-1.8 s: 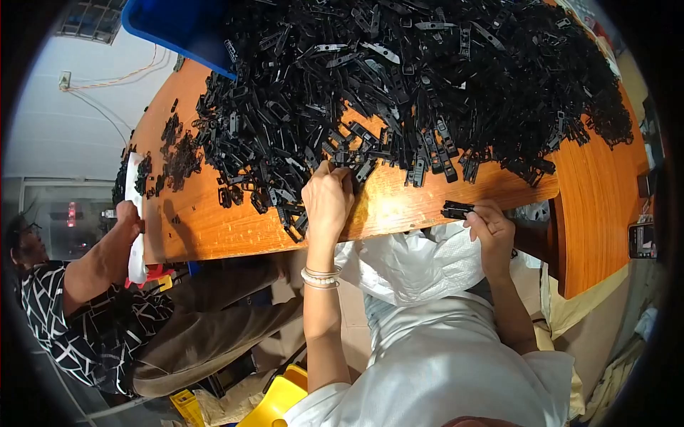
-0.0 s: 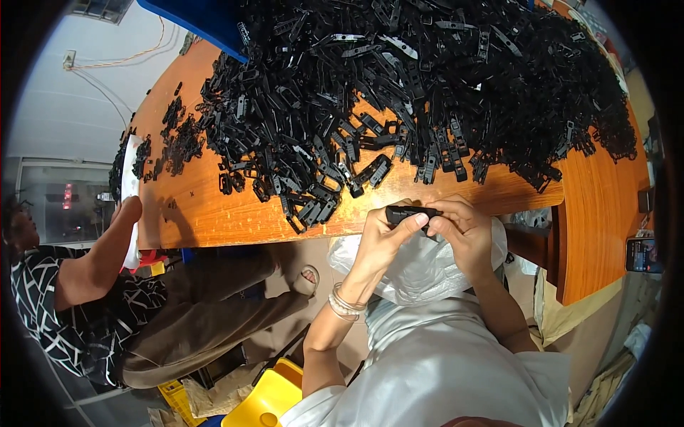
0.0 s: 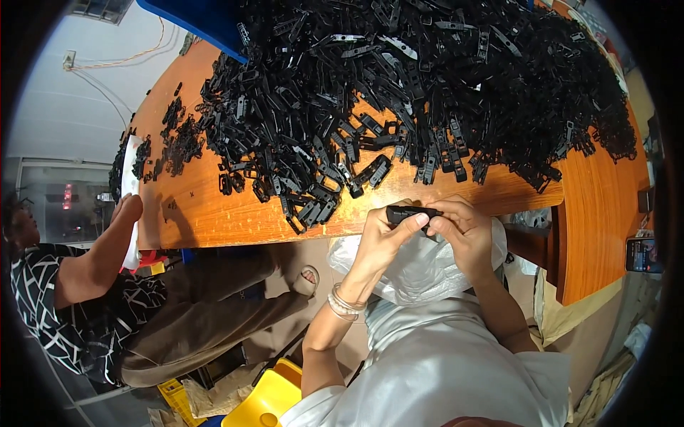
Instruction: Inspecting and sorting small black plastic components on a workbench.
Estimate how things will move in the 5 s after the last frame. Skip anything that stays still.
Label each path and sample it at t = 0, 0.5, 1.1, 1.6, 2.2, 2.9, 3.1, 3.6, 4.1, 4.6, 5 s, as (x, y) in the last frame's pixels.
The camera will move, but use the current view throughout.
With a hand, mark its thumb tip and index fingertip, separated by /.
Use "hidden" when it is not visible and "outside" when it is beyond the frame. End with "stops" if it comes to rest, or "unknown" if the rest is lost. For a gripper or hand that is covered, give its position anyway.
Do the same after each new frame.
black plastic latch assembly: (411, 216) (421, 211) (420, 223) (421, 230) (430, 233) hidden hidden hidden hidden hidden hidden
black plastic latch assembly: hidden hidden hidden hidden hidden (407, 195) (439, 209) (457, 197) (460, 198) (451, 199) (441, 208)
left hand: (421, 214)/(423, 219) (360, 137)/(372, 116) (392, 233)/(415, 191) (419, 241)/(418, 205) (384, 189)/(379, 178) (408, 206)/(402, 200) (437, 220)/(435, 191) (453, 206)/(459, 181) (456, 207)/(460, 185) (453, 209)/(448, 189) (445, 216)/(444, 199)
right hand: (431, 220)/(431, 205) (439, 216)/(436, 206) (440, 227)/(439, 208) (440, 231)/(437, 204) (447, 240)/(441, 232) (481, 183)/(480, 174) (473, 188)/(472, 180) (481, 181)/(480, 175) (487, 173)/(483, 169) (482, 194)/(482, 189) (458, 221)/(458, 209)

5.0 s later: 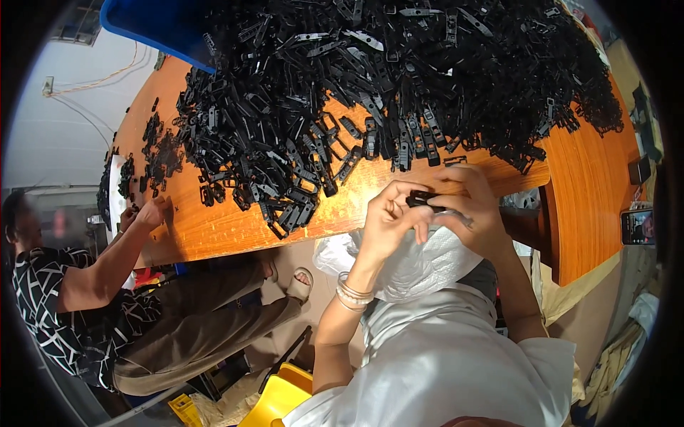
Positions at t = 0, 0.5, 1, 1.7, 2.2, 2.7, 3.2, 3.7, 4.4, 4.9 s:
black plastic latch assembly: (421, 199) (438, 187) (398, 193) (393, 208) (399, 191) (396, 192) (403, 195) (401, 214) (399, 228) hidden
black plastic latch assembly: hidden hidden hidden hidden hidden hidden (344, 162) (344, 162) (343, 160) (363, 172)
small black plastic clip: (455, 161) (455, 161) (455, 161) (455, 161) (455, 161) (455, 161) (455, 161) (455, 161) (455, 161) (438, 176)
black plastic lever: hidden hidden hidden hidden hidden hidden (389, 187) (397, 202) hidden hidden
left hand: (426, 207)/(424, 189) (353, 168)/(347, 167) (389, 201)/(395, 194) (404, 208)/(403, 206) (296, 98)/(300, 84) (331, 124)/(326, 112) (368, 209)/(385, 176) (399, 227)/(392, 193) (345, 174)/(344, 166) (373, 178)/(367, 166)
right hand: (440, 211)/(438, 199) (457, 188)/(451, 189) (422, 188)/(416, 191) (412, 208)/(413, 199) (413, 194)/(412, 195) (411, 197)/(409, 194) (422, 200)/(418, 192) (421, 213)/(415, 190) (454, 198)/(450, 191) (452, 185)/(451, 175)

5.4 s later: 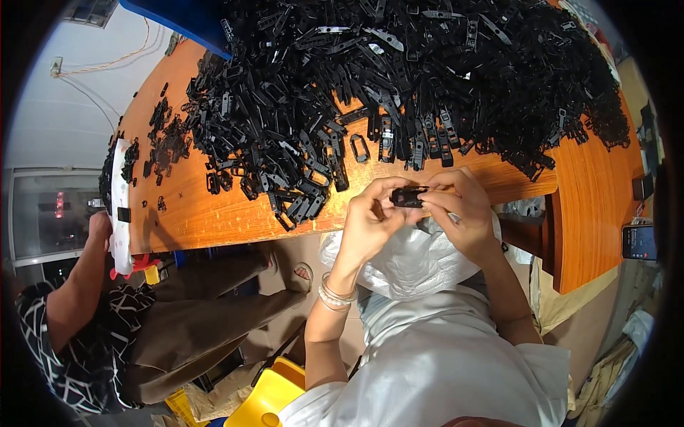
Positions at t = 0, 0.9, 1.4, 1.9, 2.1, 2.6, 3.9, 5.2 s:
black plastic latch assembly: (408, 197) (420, 189) (406, 203) (407, 201) (414, 194) (405, 196) (411, 201) (411, 217)
black plastic lever: hidden hidden hidden hidden hidden hidden (349, 139) (415, 193)
left hand: (405, 210)/(406, 183) (346, 186)/(341, 187) (389, 201)/(398, 214) (410, 196)/(414, 204) (354, 119)/(355, 116) (370, 117)/(363, 107) (349, 137)/(351, 136) (401, 199)/(408, 189)

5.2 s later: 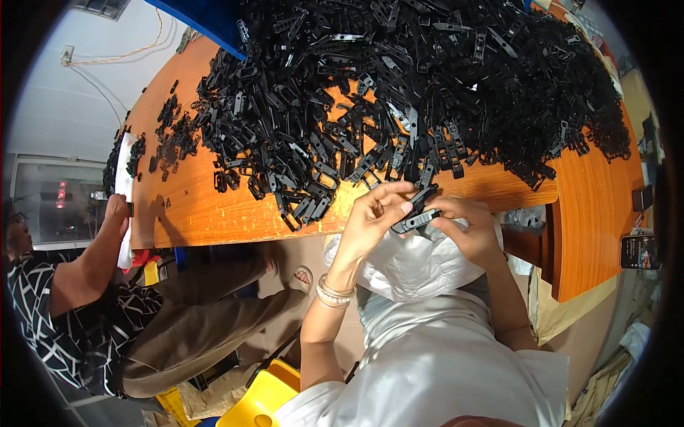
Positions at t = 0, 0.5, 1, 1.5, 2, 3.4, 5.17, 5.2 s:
black plastic latch assembly: hidden hidden hidden hidden (382, 176) (440, 212) (411, 208) (412, 208)
black plastic lever: (420, 199) (419, 207) (418, 225) hidden hidden hidden hidden hidden
left hand: (407, 204)/(413, 195) (422, 234)/(418, 209) (421, 250)/(419, 226) (361, 191)/(362, 187) (391, 176)/(384, 174) (442, 223)/(438, 199) (421, 210)/(420, 205) (421, 211)/(420, 207)
right hand: (435, 223)/(430, 206) (439, 223)/(438, 206) (439, 228)/(434, 212) (419, 181)/(413, 173) (492, 181)/(494, 174) (459, 220)/(460, 213) (432, 208)/(433, 196) (431, 209)/(431, 197)

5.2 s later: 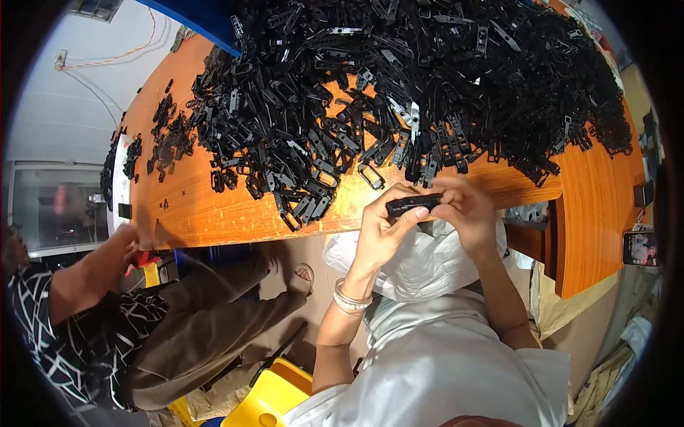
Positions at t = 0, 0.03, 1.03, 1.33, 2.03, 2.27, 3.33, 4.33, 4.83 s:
black plastic latch assembly: (414, 205) (414, 205) (429, 204) (420, 208) (421, 225) (420, 237) hidden hidden hidden
black plastic latch assembly: hidden hidden hidden (372, 176) (372, 176) (370, 175) (439, 207) (432, 190) (421, 203)
black plastic lever: hidden hidden (385, 145) (415, 192) (421, 219) hidden hidden hidden hidden
left hand: (424, 208)/(423, 203) (423, 209)/(423, 204) (367, 158)/(371, 142) (411, 215)/(414, 192) (415, 232)/(418, 210) (367, 192)/(367, 184) (434, 219)/(431, 192) (408, 181)/(417, 195) (435, 204)/(433, 207)
right hand: (435, 205)/(436, 193) (433, 207)/(434, 194) (449, 205)/(444, 193) (441, 214)/(439, 194) (446, 226)/(439, 209) (460, 214)/(454, 206) (455, 222)/(454, 211) (450, 194)/(449, 194) (442, 204)/(441, 193)

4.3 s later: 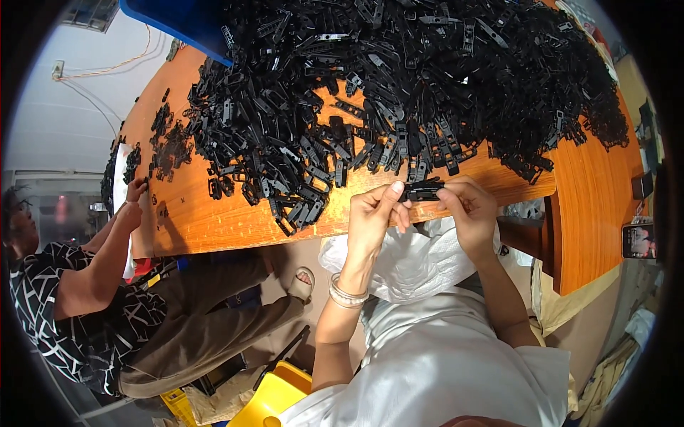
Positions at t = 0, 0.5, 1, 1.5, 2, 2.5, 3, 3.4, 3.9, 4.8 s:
black plastic latch assembly: (421, 192) (409, 206) (428, 202) (419, 205) (413, 212) (417, 221) (417, 232) hidden hidden hidden
black plastic frame: hidden hidden hidden hidden hidden hidden hidden hidden (352, 179) (407, 229)
black plastic lever: hidden hidden hidden (366, 152) (410, 196) (417, 215) hidden hidden hidden hidden
left hand: (399, 184)/(409, 197) (425, 206)/(424, 209) (303, 101)/(302, 103) (363, 141)/(356, 147) (413, 223)/(410, 194) (420, 236)/(420, 210) (335, 150)/(336, 145) (327, 156)/(335, 142) (357, 181)/(346, 178) (399, 210)/(413, 205)
right hand: (442, 194)/(440, 195) (433, 205)/(431, 194) (451, 203)/(444, 192) (441, 209)/(436, 194) (431, 218)/(430, 198) (441, 221)/(434, 203) (441, 236)/(435, 228) (442, 233)/(439, 230) (465, 191)/(462, 188) (426, 215)/(413, 212)

